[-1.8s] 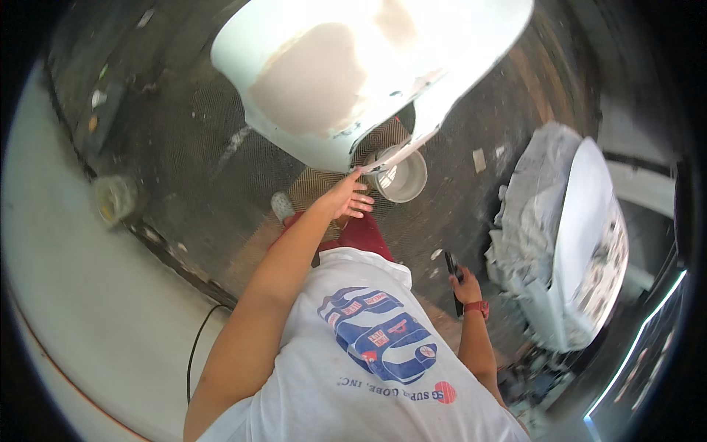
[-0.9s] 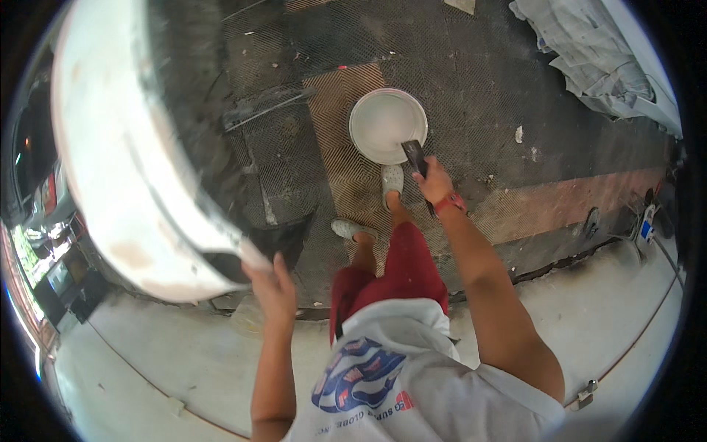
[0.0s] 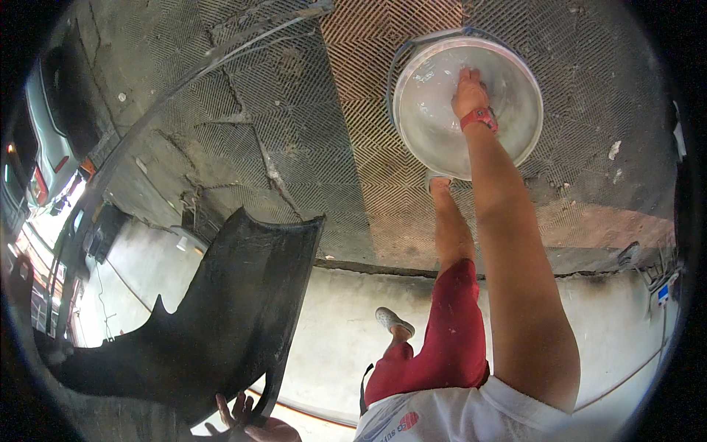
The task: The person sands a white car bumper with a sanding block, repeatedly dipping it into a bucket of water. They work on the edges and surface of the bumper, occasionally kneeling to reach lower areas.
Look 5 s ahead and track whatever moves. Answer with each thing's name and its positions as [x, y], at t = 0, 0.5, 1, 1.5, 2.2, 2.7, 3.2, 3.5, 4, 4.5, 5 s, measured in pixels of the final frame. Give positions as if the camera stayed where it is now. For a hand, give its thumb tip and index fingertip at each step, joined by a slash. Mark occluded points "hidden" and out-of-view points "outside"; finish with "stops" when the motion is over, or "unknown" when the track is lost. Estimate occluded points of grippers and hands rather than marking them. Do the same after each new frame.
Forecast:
long black sanding block: [468, 80] [498, 116] hidden outside [597, 381] [615, 317] [631, 300] [628, 281] [619, 277] [620, 321] [586, 375]
left hand: [239, 430]/[202, 416] [273, 385]/[237, 377] [234, 438]/[190, 411] [282, 407]/[246, 395] [289, 420]/[244, 389] [255, 441]/[205, 384] [265, 417]/[233, 388] [250, 431]/[215, 396] [246, 426]/[240, 394] [226, 390]/[244, 348] [198, 420]/[242, 391]
right hand: [459, 92]/[462, 72] [513, 153]/[515, 127] unknown

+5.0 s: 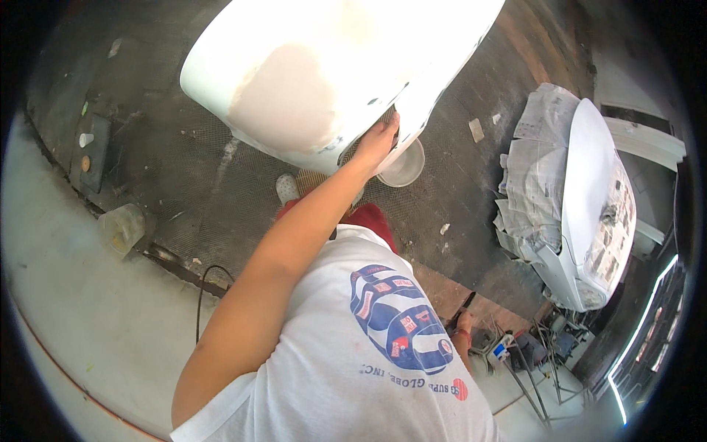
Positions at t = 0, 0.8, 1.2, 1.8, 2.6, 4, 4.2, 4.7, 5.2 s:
long black sanding block: [461, 313] [428, 326] [424, 331] [418, 335] [419, 334] [376, 188] [365, 183] [360, 168] [365, 176]
left hand: [396, 113]/[397, 124] [394, 132]/[391, 141] [400, 139]/[398, 145] [398, 137]/[395, 131] [397, 138]/[393, 132] [386, 185]/[375, 178] [374, 171]/[358, 157] [368, 152]/[357, 140] [379, 151]/[368, 154]
right hand: [459, 307]/[461, 311] [417, 338]/[418, 340] [421, 337]/[419, 338] [416, 342]/[412, 344] [415, 342]/[411, 344] [383, 215]/[392, 177] [405, 183]/[406, 155] [404, 101]/[410, 99] [405, 103]/[419, 103]

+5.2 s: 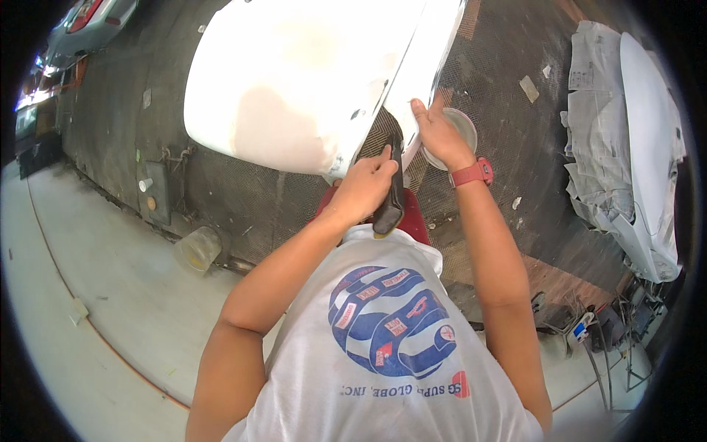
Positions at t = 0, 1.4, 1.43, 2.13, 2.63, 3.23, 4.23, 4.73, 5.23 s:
long black sanding block: [390, 188] [392, 186] [391, 179] [373, 186] [401, 203] [454, 311] [435, 348] stops
left hand: [396, 160]/[394, 162] [390, 151]/[389, 166] [391, 147]/[390, 161] [380, 164]/[369, 154] [408, 212]/[407, 169] [409, 181]/[397, 135] [407, 220]/[395, 170] [403, 222]/[395, 170] [388, 221]/[386, 175]
right hand: [416, 99]/[442, 91] [406, 103]/[427, 94] [406, 103]/[428, 94] [400, 99]/[423, 90] [441, 187]/[431, 170] [449, 304]/[477, 306] [428, 343]/[442, 348] [424, 354]/[436, 357] [421, 355]/[432, 358]

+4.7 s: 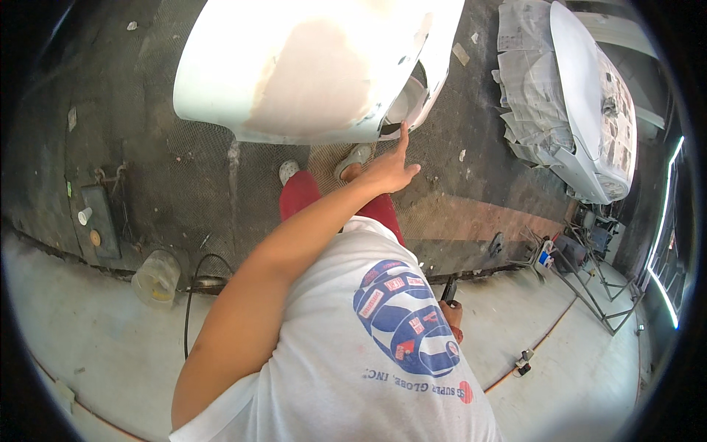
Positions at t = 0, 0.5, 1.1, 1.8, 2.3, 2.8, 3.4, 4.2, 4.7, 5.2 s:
long black sanding block: [447, 295] [445, 299] [443, 293] [436, 237] [403, 120] [378, 107] [414, 99] [503, 99] [469, 136] [490, 199]
left hand: [416, 169]/[399, 122] [392, 176]/[383, 132] [415, 167]/[392, 131] [429, 23]/outside [407, 8]/outside [396, 14]/outside [398, 26]/outside [410, 108]/[412, 80] [398, 151]/[381, 126] [376, 149]/[359, 124]
right hand: [441, 302]/[450, 302] [438, 305]/[447, 305] [432, 299]/[442, 297] [432, 234]/[446, 229] [400, 125]/[408, 119] [379, 114]/[383, 106] [417, 111]/[420, 101] [507, 103]/[499, 92] [477, 156]/[482, 134] [490, 201]/[496, 194]

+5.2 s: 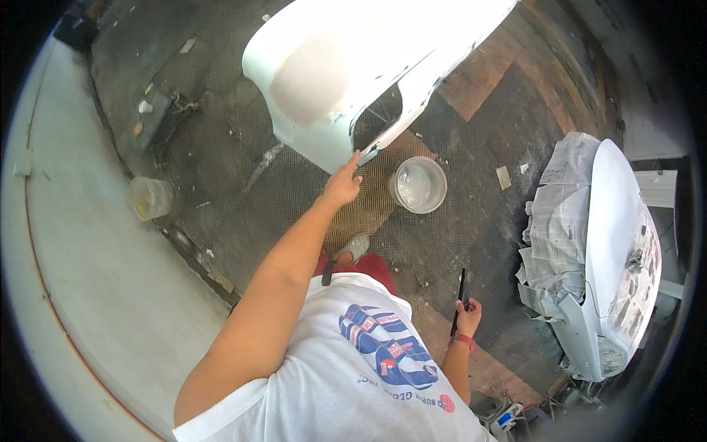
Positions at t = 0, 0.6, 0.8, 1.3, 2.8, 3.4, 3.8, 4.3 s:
long black sanding block: [460, 301] [448, 221] [421, 139] [329, 44] [408, 86] [408, 100] [422, 101] [396, 48]
black sandpaper sheet with yellow backing: hidden hidden hidden hidden hidden [427, 118] [444, 106] [424, 64]
left hand: [359, 177]/[355, 150] [364, 177]/[358, 154] [378, 157]/[378, 139] [332, 56]/[339, 50] [401, 96]/[400, 64] [392, 88]/[408, 104] [424, 110]/[422, 87] [395, 35]/[408, 48]
right hand: [458, 301]/[469, 299] [448, 226]/[461, 219] [415, 146]/[433, 137] [328, 69]/[344, 58] [403, 103]/[413, 98] [437, 125]/[439, 115] [429, 122]/[444, 120] [433, 74]/[427, 72]

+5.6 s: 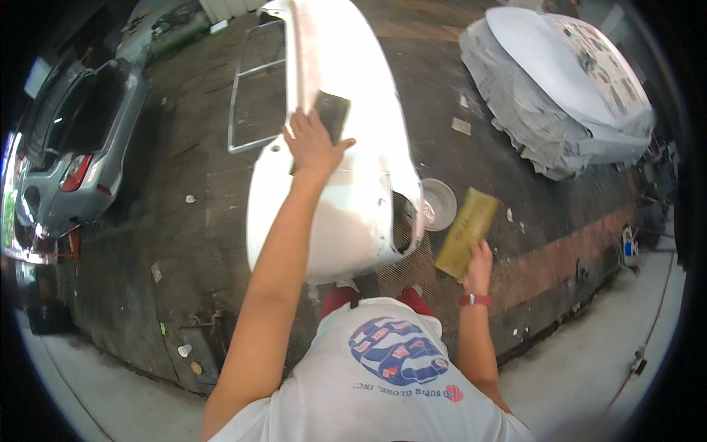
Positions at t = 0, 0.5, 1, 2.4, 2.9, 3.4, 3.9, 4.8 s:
black sandpaper sheet with yellow backing: [466, 233] [436, 217] [462, 249] [464, 258] [460, 251] [457, 245] [445, 228] [426, 228]
left hand: [354, 141]/[315, 112] [427, 214]/[443, 215] [461, 249]/[444, 221] [446, 248]/[444, 252] [443, 256]/[435, 259] [432, 234]/[431, 212] [392, 166]/[376, 131] unknown
right hand: [475, 242]/[471, 234] [461, 243]/[464, 214] [468, 260]/[467, 235] [474, 250]/[479, 256] [472, 242]/[479, 253] [462, 242]/[463, 230] [446, 228]/[441, 222] [428, 223]/[423, 224]

